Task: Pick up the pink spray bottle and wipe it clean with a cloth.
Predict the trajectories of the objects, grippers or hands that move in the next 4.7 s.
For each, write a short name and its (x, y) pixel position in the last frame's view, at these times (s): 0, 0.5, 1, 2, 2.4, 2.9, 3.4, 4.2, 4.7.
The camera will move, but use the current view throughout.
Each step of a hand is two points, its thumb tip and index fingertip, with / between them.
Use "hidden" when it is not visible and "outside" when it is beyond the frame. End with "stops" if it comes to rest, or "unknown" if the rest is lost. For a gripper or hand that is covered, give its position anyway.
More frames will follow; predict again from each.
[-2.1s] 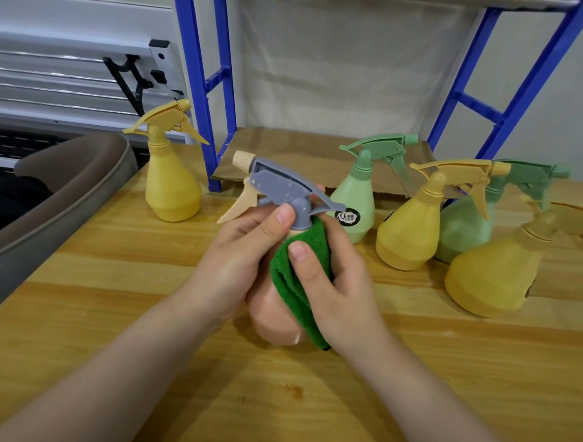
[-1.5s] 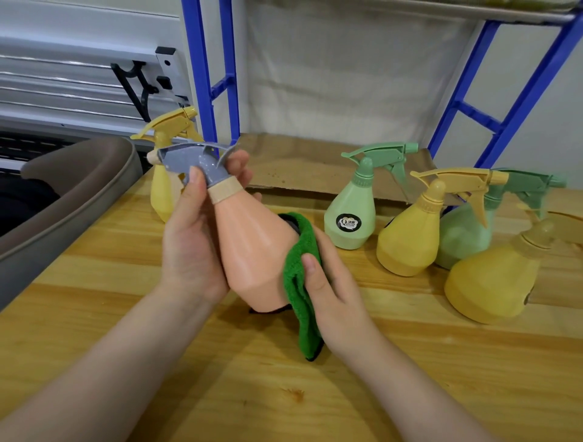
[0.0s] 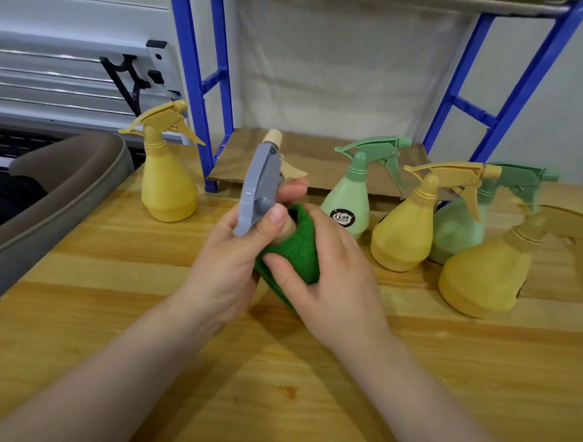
pink spray bottle: (281, 232) (251, 208) (274, 233) (244, 215) (261, 229) (255, 227) (267, 258) (264, 258) (271, 250)
green cloth with black trim: (295, 253) (297, 261) (299, 263) (291, 298) (319, 307) (339, 254) (326, 230) (326, 230) (332, 248)
left hand: (292, 211)/(301, 194) (210, 156)/(238, 149) (266, 194)/(278, 180) (200, 162)/(226, 149) (235, 175)/(255, 171) (231, 170)/(256, 173) (285, 208)/(280, 232) (269, 196)/(287, 215) (263, 188)/(280, 199)
right hand: (269, 249)/(298, 207) (288, 241)/(311, 197) (283, 245)/(289, 209) (312, 222)/(271, 242) (320, 233)/(301, 267) (378, 192)/(348, 233) (278, 190)/(300, 180) (278, 184)/(298, 177) (311, 197)/(289, 186)

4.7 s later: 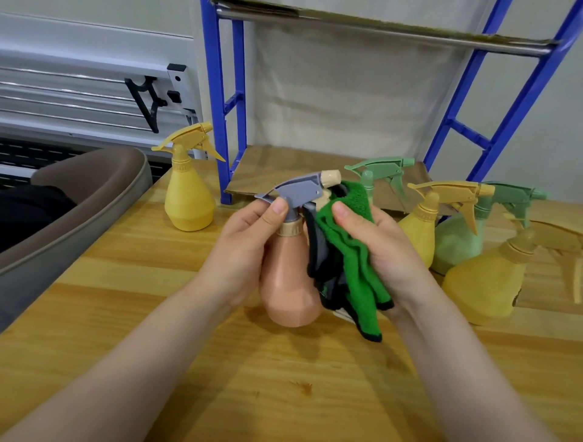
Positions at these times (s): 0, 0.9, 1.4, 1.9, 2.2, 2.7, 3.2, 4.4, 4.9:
pink spray bottle: (291, 257) (320, 279) (302, 248) (288, 240) (299, 252) (289, 243) (279, 233) (392, 258) (389, 262)
green cloth with black trim: (348, 255) (384, 270) (371, 239) (328, 248) (338, 255) (337, 272) (321, 275) (431, 352) (418, 351)
left hand: (286, 202)/(299, 212) (311, 245)/(329, 229) (305, 235)/(310, 213) (290, 245)/(298, 230) (307, 254)/(302, 245) (310, 244)/(304, 230) (290, 235)/(287, 221) (391, 236)/(389, 213) (382, 250)/(376, 213)
right hand: (330, 211)/(310, 201) (340, 203)/(338, 219) (396, 185)/(368, 190) (296, 234)/(331, 199) (315, 215)/(340, 218) (318, 224)/(332, 228) (301, 236)/(312, 230) (413, 309)/(404, 299) (397, 310)/(390, 291)

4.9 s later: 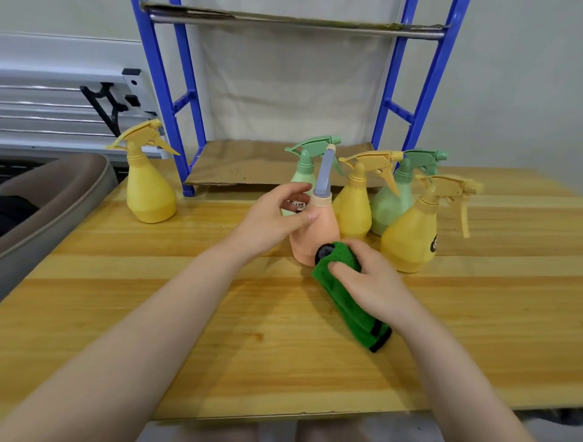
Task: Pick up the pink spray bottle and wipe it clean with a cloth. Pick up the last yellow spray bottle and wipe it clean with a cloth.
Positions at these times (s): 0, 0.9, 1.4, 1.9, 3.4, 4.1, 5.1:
pink spray bottle: (317, 221) (309, 213) stops
green cloth with black trim: (349, 293) (233, 246) (248, 246) (255, 229) (233, 232) (218, 239) (235, 220)
yellow spray bottle: (148, 180) (148, 180) (147, 179) (205, 199) (217, 217) (175, 193) (224, 212)
left hand: (316, 215)/(312, 185) (139, 167)/(123, 159) (143, 155)/(136, 153) (198, 173)/(204, 173) (214, 192)/(221, 181) (139, 165)/(168, 164) (221, 195)/(233, 185)
right hand: (330, 262)/(325, 248) (228, 210)/(223, 202) (241, 209)/(237, 201) (268, 182)/(274, 210) (231, 202)/(227, 187) (224, 216)/(233, 187) (220, 202)/(230, 185)

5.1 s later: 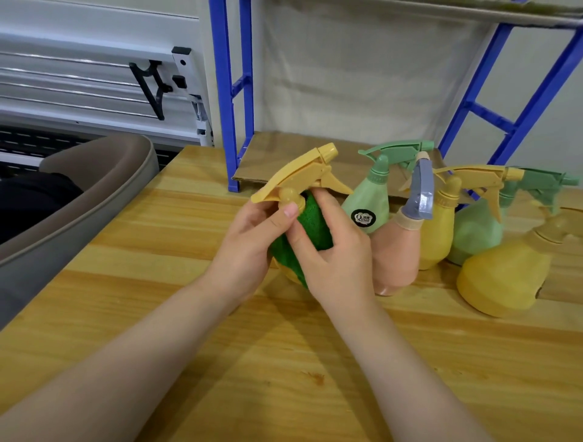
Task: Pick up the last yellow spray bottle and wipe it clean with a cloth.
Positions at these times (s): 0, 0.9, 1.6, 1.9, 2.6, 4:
green cloth with black trim: (303, 235) (290, 239) (303, 229) (310, 235) (299, 266) (290, 247)
yellow spray bottle: (291, 224) (245, 196) (293, 216) (307, 222) (281, 242) (278, 205)
left hand: (295, 206)/(304, 192) (202, 159)/(225, 151) (301, 204)/(304, 186) (296, 207)/(313, 186) (286, 199)/(305, 187) (263, 182)/(246, 153)
right hand: (290, 213)/(300, 192) (285, 221)/(309, 184) (288, 217)/(307, 180) (297, 205)/(307, 180) (293, 210)/(297, 204) (261, 234)/(304, 181)

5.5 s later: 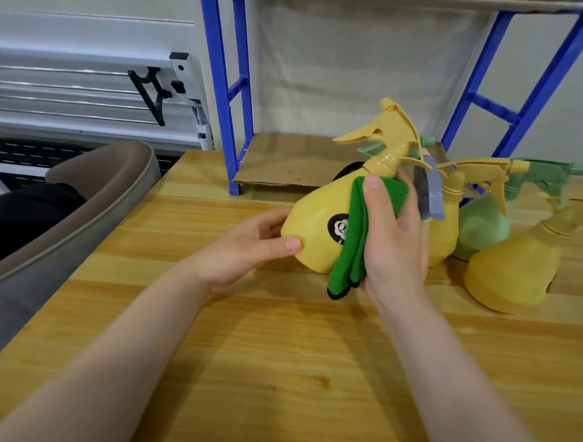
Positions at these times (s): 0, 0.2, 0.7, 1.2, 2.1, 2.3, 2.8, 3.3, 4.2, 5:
green cloth with black trim: (357, 232) (336, 236) (317, 246) (356, 236) (293, 252) (293, 255) (304, 273) (339, 228) (334, 245) (339, 254)
yellow spray bottle: (348, 202) (338, 186) (332, 173) (354, 205) (260, 202) (243, 191) (248, 188) (270, 227) (284, 246) (280, 232)
left hand: (311, 244)/(315, 216) (309, 241)/(305, 202) (314, 239)/(287, 188) (306, 237)/(306, 203) (227, 164)/(243, 153) (194, 154)/(227, 148) (216, 161)/(220, 153) (268, 185)/(280, 181) (311, 232)/(313, 219) (303, 230)/(302, 210)
right hand: (364, 180)/(377, 164) (340, 182)/(356, 169) (312, 209)/(343, 176) (354, 185)/(365, 177) (252, 250)/(301, 195) (255, 247)/(304, 194) (279, 234)/(293, 234) (357, 180)/(348, 183) (301, 225)/(314, 175) (316, 214)/(319, 192)

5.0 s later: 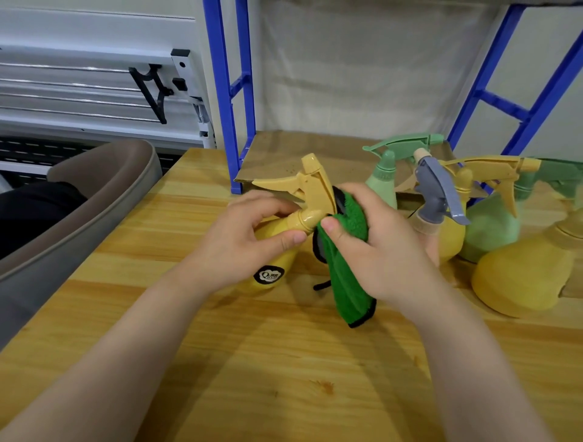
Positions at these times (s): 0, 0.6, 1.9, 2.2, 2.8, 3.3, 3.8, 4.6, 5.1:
green cloth with black trim: (344, 257) (352, 254) (360, 246) (343, 279) (347, 264) (370, 227) (371, 208) (335, 248) (335, 266)
yellow spray bottle: (282, 234) (274, 210) (280, 246) (277, 232) (279, 238) (274, 234) (266, 215) (288, 225) (284, 229)
left hand: (307, 232)/(306, 211) (298, 216)/(291, 191) (288, 203)/(306, 208) (298, 218)/(284, 206) (291, 205)/(296, 197) (299, 215)/(270, 196) (286, 208)/(262, 193) (298, 229)/(286, 213) (306, 226)/(289, 205)
right hand: (320, 216)/(323, 192) (347, 181)/(340, 190) (365, 174)/(365, 172) (318, 200)/(312, 205) (321, 205)/(317, 201) (374, 215)/(390, 171) (388, 168)/(384, 142) (318, 203)/(336, 214) (331, 198)/(306, 222)

